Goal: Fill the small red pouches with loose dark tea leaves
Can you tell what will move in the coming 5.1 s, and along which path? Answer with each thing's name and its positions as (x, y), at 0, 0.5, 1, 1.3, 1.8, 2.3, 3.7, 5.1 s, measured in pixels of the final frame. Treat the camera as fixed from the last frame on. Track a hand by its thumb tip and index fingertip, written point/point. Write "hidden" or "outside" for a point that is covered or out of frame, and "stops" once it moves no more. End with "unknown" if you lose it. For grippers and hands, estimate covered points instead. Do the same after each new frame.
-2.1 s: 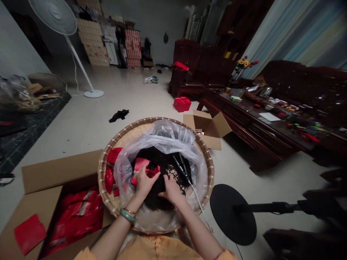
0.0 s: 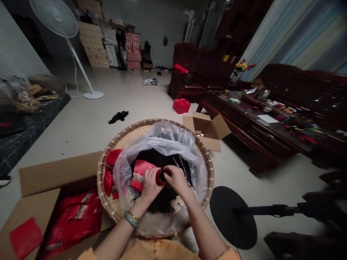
small red pouch: (160, 177) (160, 175) (160, 179) (160, 186) stops
black corded heat sealer: (183, 170) (183, 170) (183, 170) (183, 170) (183, 170) (183, 170) (180, 165) (170, 171)
left hand: (162, 178)/(161, 169) (160, 177)/(159, 166) (161, 171)/(161, 169) (161, 173)/(161, 174) (159, 172)/(158, 173) (160, 173)/(160, 173) (165, 179)/(165, 178) (160, 167)/(164, 168)
right hand: (166, 173)/(162, 170) (161, 179)/(161, 174) (165, 173)/(164, 171) (164, 176)/(170, 184) (164, 175)/(168, 178) (164, 175)/(166, 175) (180, 170)/(183, 161) (170, 175)/(166, 173)

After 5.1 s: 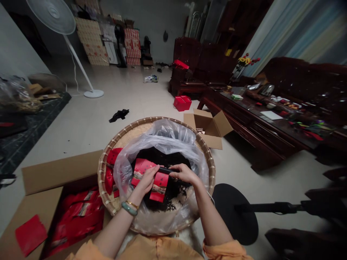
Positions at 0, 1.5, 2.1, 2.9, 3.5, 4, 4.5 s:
small red pouch: (159, 186) (159, 188) (158, 187) (156, 180) stops
black corded heat sealer: (169, 171) (167, 171) (166, 169) (174, 161) (166, 167) stops
left hand: (160, 166)/(164, 167) (162, 167)/(165, 168) (161, 166)/(163, 167) (163, 176)/(163, 174) (158, 160)/(161, 164) (158, 163)/(160, 165) (161, 167)/(162, 168)
right hand: (170, 174)/(167, 171) (161, 171)/(166, 173) (163, 170)/(166, 172) (174, 158)/(172, 171) (166, 165)/(168, 172) stops

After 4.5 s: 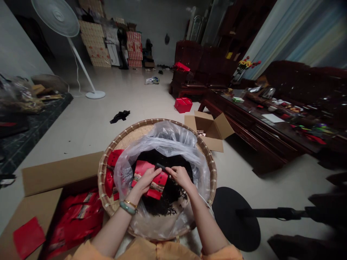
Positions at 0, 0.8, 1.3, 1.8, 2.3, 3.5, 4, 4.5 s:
black corded heat sealer: (166, 170) (180, 172) stops
right hand: (166, 167)/(169, 177) (167, 167)/(167, 167) (165, 170)/(166, 174) (162, 162)/(160, 159) (160, 173)/(159, 163) (155, 173)/(153, 162) (161, 170)/(157, 162) (159, 173)/(158, 170)

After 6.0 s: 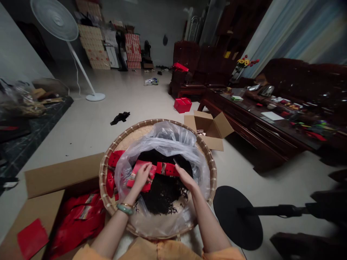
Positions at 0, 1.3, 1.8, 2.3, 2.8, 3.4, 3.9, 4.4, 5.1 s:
small red pouch: (167, 170) (151, 168) (151, 168) (150, 169) (149, 170) (149, 170) (150, 171) stops
right hand: (176, 164)/(167, 169) (161, 181)/(158, 170) (161, 177)/(160, 171) (170, 167)/(167, 168) (171, 164)/(166, 164) (158, 182)/(160, 180) (162, 184)/(159, 177) (165, 178)/(162, 170) (167, 172)/(168, 169)

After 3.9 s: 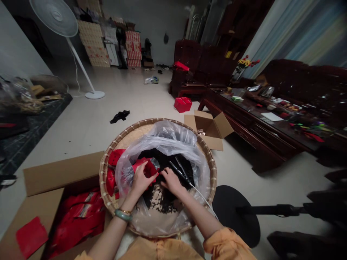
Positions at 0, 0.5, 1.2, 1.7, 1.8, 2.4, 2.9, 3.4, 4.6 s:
small red pouch: (150, 170) (152, 169) (153, 169) (151, 169) (151, 169) (151, 170) (151, 170) (152, 171) (162, 170)
handful of dark tea leaves: hidden hidden hidden hidden hidden hidden (171, 171) (173, 171) (173, 162)
right hand: (162, 183)/(160, 176) (165, 177)/(162, 169) (167, 171)/(168, 169) (174, 166)/(170, 168) (173, 166)/(170, 167) (162, 177)/(162, 174) (176, 164)/(171, 163) (176, 163)/(173, 162) (185, 152)/(176, 153)

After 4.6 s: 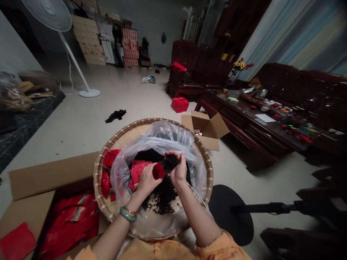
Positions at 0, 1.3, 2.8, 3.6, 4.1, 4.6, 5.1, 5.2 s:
small red pouch: (158, 171) (157, 174) (157, 174) (158, 181) (159, 182) (161, 181) (160, 184) (160, 185)
handful of dark tea leaves: (170, 162) (163, 169) hidden hidden hidden hidden hidden hidden
left hand: (160, 176)/(158, 164) (162, 176)/(158, 165) (160, 174)/(153, 159) (162, 177)/(160, 173) stops
right hand: (182, 153)/(173, 153) (177, 158)/(167, 156) (164, 174)/(163, 166) (168, 170)/(169, 168) (166, 172)/(165, 170) (166, 180)/(165, 178) (166, 179)/(162, 179) (165, 180)/(161, 178)

